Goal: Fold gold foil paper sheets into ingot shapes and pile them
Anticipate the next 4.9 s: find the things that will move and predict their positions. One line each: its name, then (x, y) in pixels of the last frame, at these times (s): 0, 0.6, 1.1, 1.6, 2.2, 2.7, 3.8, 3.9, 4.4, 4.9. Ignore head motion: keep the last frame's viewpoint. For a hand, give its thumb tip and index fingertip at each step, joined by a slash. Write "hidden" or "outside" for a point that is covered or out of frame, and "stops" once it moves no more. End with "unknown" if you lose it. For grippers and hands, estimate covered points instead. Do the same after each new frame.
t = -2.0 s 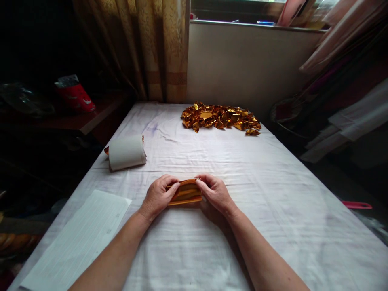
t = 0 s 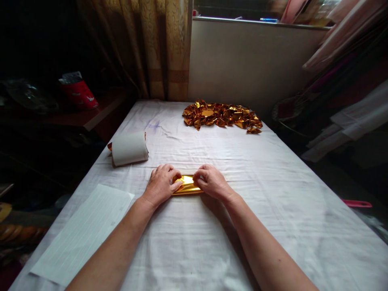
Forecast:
gold foil paper sheet: (187, 184) (186, 185) (187, 185) (188, 186) (188, 186) (187, 186) (187, 186) (190, 186) (186, 185) (184, 171)
left hand: (180, 183)/(180, 179) (180, 183)/(180, 179) (184, 191)/(181, 180) (183, 192)/(181, 180) (186, 194)/(181, 180) (172, 196)/(180, 179) (179, 197)/(184, 180) (185, 199)/(190, 182) (182, 210)/(189, 195) (187, 186)/(191, 176)
right hand: (198, 179)/(193, 181) (189, 182)/(195, 181) (188, 192)/(194, 181) (199, 196)/(196, 181) (199, 196)/(195, 180) (199, 195)/(195, 180) (189, 200)/(192, 179) (188, 200)/(192, 179) (189, 199)/(192, 179) (183, 181)/(185, 164)

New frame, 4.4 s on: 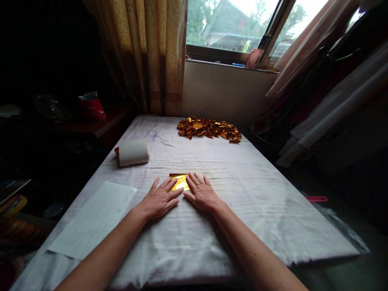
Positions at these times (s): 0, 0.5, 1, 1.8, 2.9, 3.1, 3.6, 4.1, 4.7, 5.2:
gold foil paper sheet: (181, 182) (179, 170) (180, 170) (185, 170) (182, 168) stops
left hand: (178, 201)/(183, 190) (182, 182)/(185, 175) (180, 172)/(180, 168) (180, 179)/(179, 176) (177, 169)/(173, 174) (176, 170)/(173, 175) (176, 171)/(172, 174) (176, 171)/(172, 174) (176, 171)/(174, 172) (176, 171)/(174, 171)
right hand: (183, 193)/(186, 178) (179, 178)/(180, 165) (182, 172)/(183, 164) (191, 177)/(190, 162) (193, 170)/(193, 173) (193, 170)/(194, 173) (193, 170)/(194, 173) (193, 170)/(194, 172) (192, 171)/(190, 171) (184, 168)/(189, 169)

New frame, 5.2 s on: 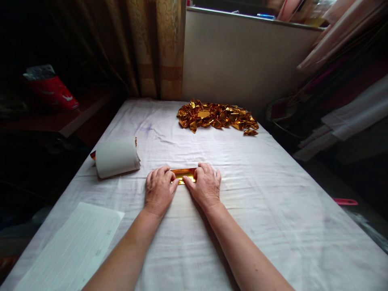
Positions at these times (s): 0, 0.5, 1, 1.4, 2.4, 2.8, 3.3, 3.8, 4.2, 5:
left hand: (176, 180)/(174, 181) (178, 180)/(178, 180) (192, 193)/(192, 179) (177, 195)/(178, 181) (175, 195)/(178, 181) (176, 194)/(179, 181) (188, 194)/(182, 179) (183, 194)/(180, 180) (182, 195)/(180, 179) (190, 197)/(189, 181)
right hand: (186, 175)/(193, 176) (199, 175)/(199, 175) (199, 174)/(200, 173) (200, 175)/(200, 174) (183, 196)/(182, 180) unknown

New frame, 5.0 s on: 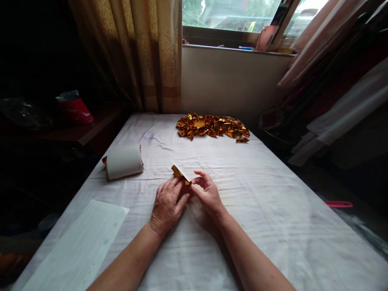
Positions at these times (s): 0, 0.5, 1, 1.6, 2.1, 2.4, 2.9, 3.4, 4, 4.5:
gold foil paper sheet: (181, 175) (185, 178) (185, 184) stops
left hand: (186, 194)/(186, 180) (174, 186)/(179, 184) (171, 187)/(177, 184) (169, 194)/(178, 192) (175, 194)/(175, 194) (175, 193)/(172, 196) (177, 193)/(181, 187) (189, 206)/(191, 196) stops
right hand: (191, 185)/(194, 173) (192, 185)/(194, 171) (200, 184)/(194, 183) (195, 194)/(190, 196) (195, 193)/(192, 194) (195, 190)/(198, 195) (195, 191)/(198, 195) (196, 191)/(195, 184) (193, 191)/(195, 191) (198, 191)/(196, 191)

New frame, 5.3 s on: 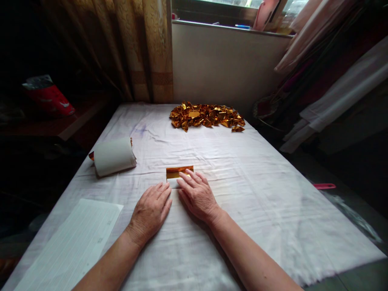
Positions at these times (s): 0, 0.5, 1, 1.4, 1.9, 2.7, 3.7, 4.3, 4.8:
gold foil paper sheet: (178, 176) (180, 177) (181, 176) (180, 177) (180, 177) (181, 178) (184, 187) stops
left hand: (170, 200)/(173, 189) (169, 199)/(172, 190) (168, 198)/(171, 190) (168, 198)/(170, 190) (168, 198)/(171, 189) (167, 198)/(169, 188) (176, 185)/(177, 181) (167, 184)/(167, 171) (172, 191)/(178, 187)
right hand: (182, 191)/(175, 182) (195, 199)/(190, 182) (195, 186)/(193, 175) (194, 187)/(193, 175) (193, 187)/(192, 176) (195, 186)/(194, 185) (199, 178)/(200, 180) (197, 187)/(190, 173) (197, 194)/(185, 186)

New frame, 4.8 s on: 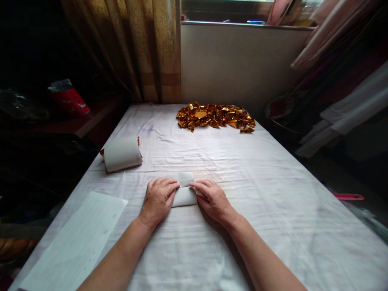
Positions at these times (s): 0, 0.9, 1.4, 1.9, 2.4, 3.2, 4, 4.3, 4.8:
gold foil paper sheet: (185, 188) (182, 190) (182, 188) (182, 188) (181, 186) (178, 183) stops
left hand: (174, 190)/(181, 186) (176, 206)/(176, 196) (177, 203)/(177, 196) (173, 197)/(176, 199) (171, 188)/(173, 183) (189, 210)/(189, 190) stops
right hand: (200, 195)/(188, 185) (189, 207)/(186, 192) (189, 198)/(186, 192) (192, 194)/(188, 195) (189, 183)/(191, 188) (189, 181)/(192, 187) (190, 181)/(191, 181) (190, 182)/(192, 183) (190, 188)/(190, 186)

